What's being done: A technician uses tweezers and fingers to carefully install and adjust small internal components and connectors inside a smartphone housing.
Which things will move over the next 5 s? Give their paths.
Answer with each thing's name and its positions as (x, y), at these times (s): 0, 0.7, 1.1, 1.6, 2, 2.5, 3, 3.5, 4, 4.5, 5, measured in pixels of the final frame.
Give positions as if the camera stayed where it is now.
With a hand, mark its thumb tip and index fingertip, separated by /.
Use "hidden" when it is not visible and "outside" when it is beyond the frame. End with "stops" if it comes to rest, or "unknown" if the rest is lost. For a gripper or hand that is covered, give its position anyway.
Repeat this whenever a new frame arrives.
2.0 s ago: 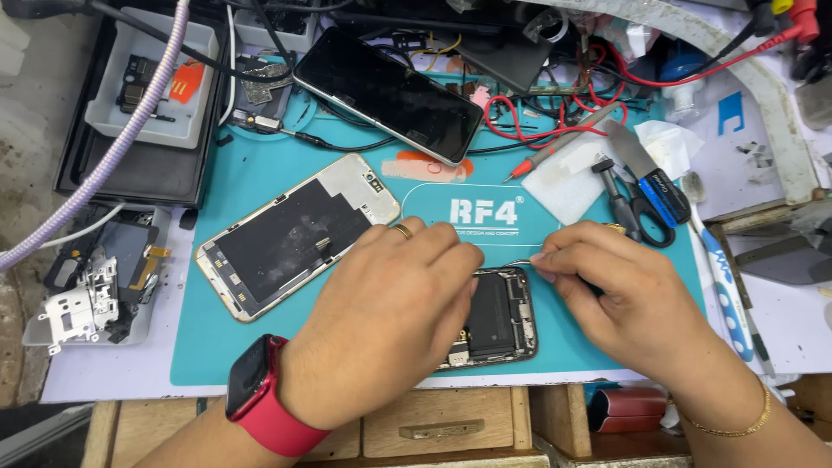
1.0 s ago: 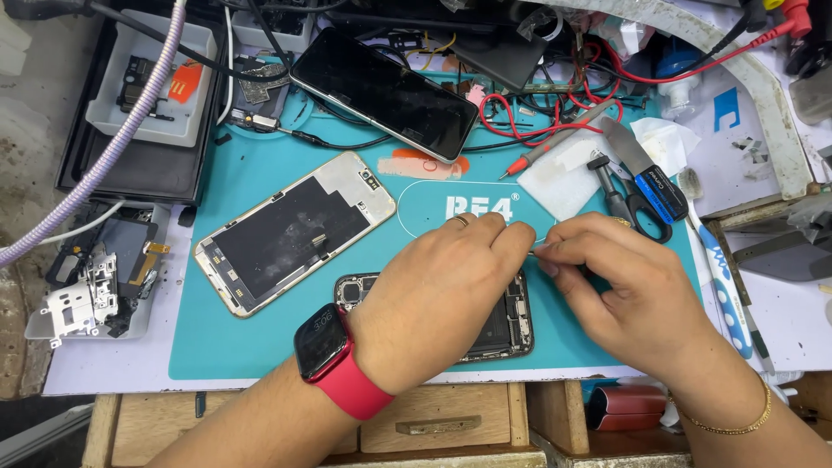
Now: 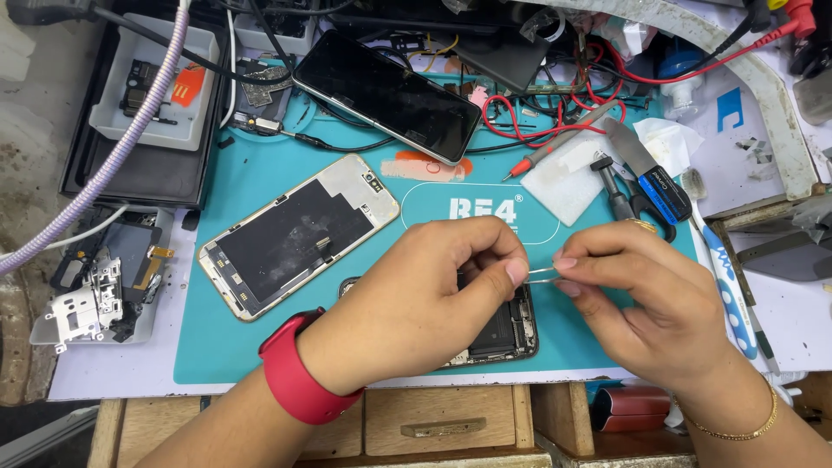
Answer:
metal tweezers: (549, 274) (558, 258) (527, 265) stops
left hand: (519, 266)/(519, 290) (465, 251)/(448, 248) (418, 242)/(447, 226) (437, 244)/(442, 239) (452, 283)/(457, 286) (460, 286)/(453, 297) (461, 287)/(454, 295) (472, 299)/(453, 295) stops
right hand: (566, 281)/(567, 271) (553, 267)/(546, 248) (550, 270)/(540, 269) (546, 271)/(533, 268) (540, 270)/(524, 264) (543, 274)/(527, 269) (547, 277)/(528, 273) (549, 274)/(533, 267) stops

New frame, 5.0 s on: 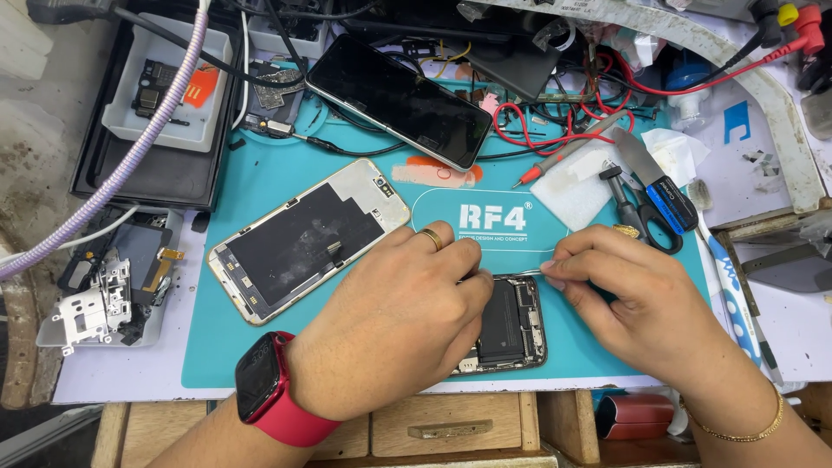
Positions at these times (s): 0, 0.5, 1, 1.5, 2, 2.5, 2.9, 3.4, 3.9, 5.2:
metal tweezers: (534, 273) (530, 271) (534, 273) (530, 271) (534, 276) (538, 272) (533, 272) (530, 272) (533, 276) (660, 286)
right hand: (560, 280)/(548, 279) (556, 275)/(542, 273) (556, 281)/(548, 278) (554, 277)/(540, 274) (558, 283)/(548, 282) (560, 283)/(555, 279) (558, 280)/(546, 279) (555, 280)/(544, 278) (557, 285)/(547, 283) (633, 272)/(602, 229)

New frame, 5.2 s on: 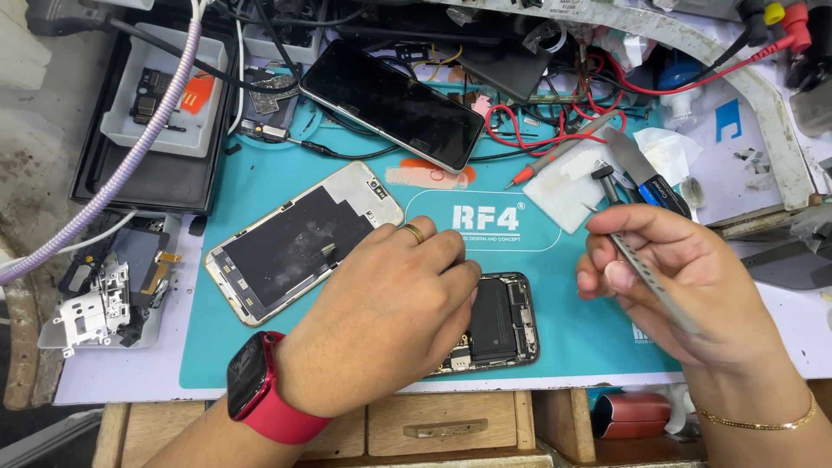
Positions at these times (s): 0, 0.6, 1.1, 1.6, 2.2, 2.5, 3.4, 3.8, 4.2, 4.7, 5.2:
metal tweezers: (650, 282) (601, 272) (597, 276) (593, 274) (591, 273) (593, 267) (588, 277) (587, 279) (591, 275) (595, 274) (590, 283)
right hand: (623, 269)/(593, 227) (557, 283)/(545, 264) (555, 281)/(542, 271) (551, 281)/(541, 268) (546, 278)/(531, 277) (553, 277)/(535, 276) (543, 282)/(531, 276) (543, 283)/(528, 280) (548, 281)/(534, 279) (550, 281)/(538, 278) (543, 291)/(530, 279)

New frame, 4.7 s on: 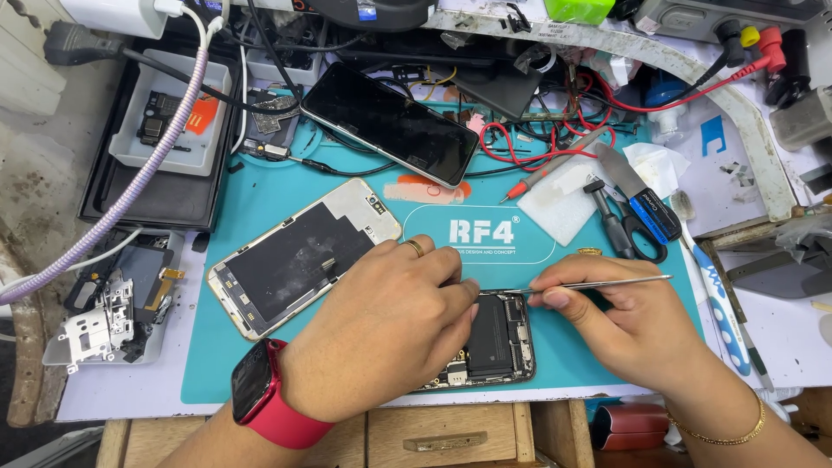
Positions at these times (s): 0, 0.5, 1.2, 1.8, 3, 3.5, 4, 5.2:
left hand: (475, 308)/(449, 314) (475, 310)/(450, 315) (476, 310)/(452, 314) (475, 309)/(449, 316) (526, 467)/outside (455, 314)/(465, 301) (448, 317)/(469, 287) (452, 320)/(465, 301)

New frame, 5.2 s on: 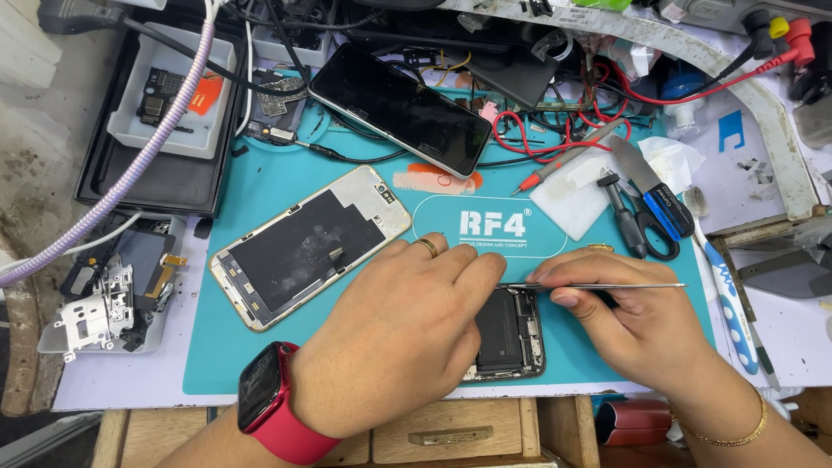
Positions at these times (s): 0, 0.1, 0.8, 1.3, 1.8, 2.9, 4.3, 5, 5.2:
metal tweezers: (599, 286) (597, 287) (588, 299) (598, 283) (591, 290) (591, 291) (593, 284) (593, 290) (596, 283)
left hand: (463, 315)/(477, 296) (464, 315)/(479, 293) (472, 309)/(487, 293) (500, 336)/(495, 289) (490, 391)/(507, 270) stops

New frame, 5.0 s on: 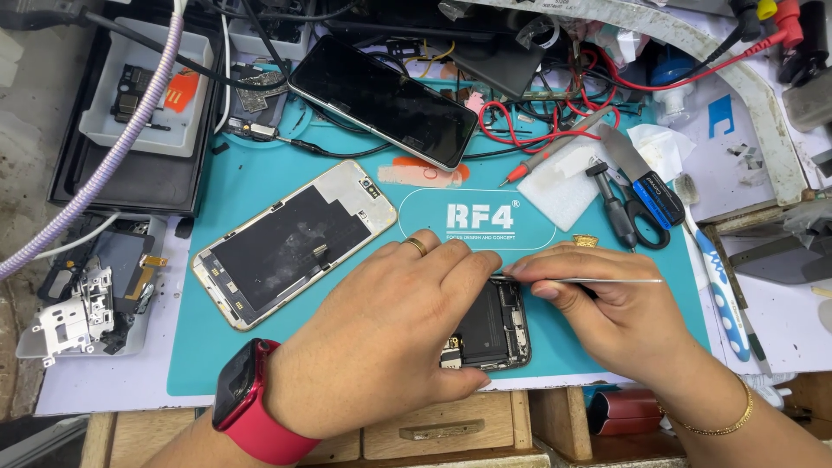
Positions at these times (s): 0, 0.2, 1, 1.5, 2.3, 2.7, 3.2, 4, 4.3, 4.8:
metal tweezers: (581, 281) (584, 274) (596, 274) (608, 272) (620, 313) (585, 287) (587, 292) (586, 279) stops
left hand: (481, 388)/(496, 265) (481, 387)/(495, 266) (486, 384)/(495, 269) (486, 381)/(493, 273) (484, 304)/(454, 325) outside (399, 200)/(411, 200) (359, 180)/(370, 164) (367, 187)/(380, 168) (435, 253)/(444, 249)
right hand: (536, 284)/(519, 275) (540, 281)/(519, 276) (551, 284)/(527, 276) (567, 286)/(539, 281) (567, 314)/(545, 291) (542, 295)/(527, 278) (539, 297)/(525, 281) (541, 283)/(523, 281) stops

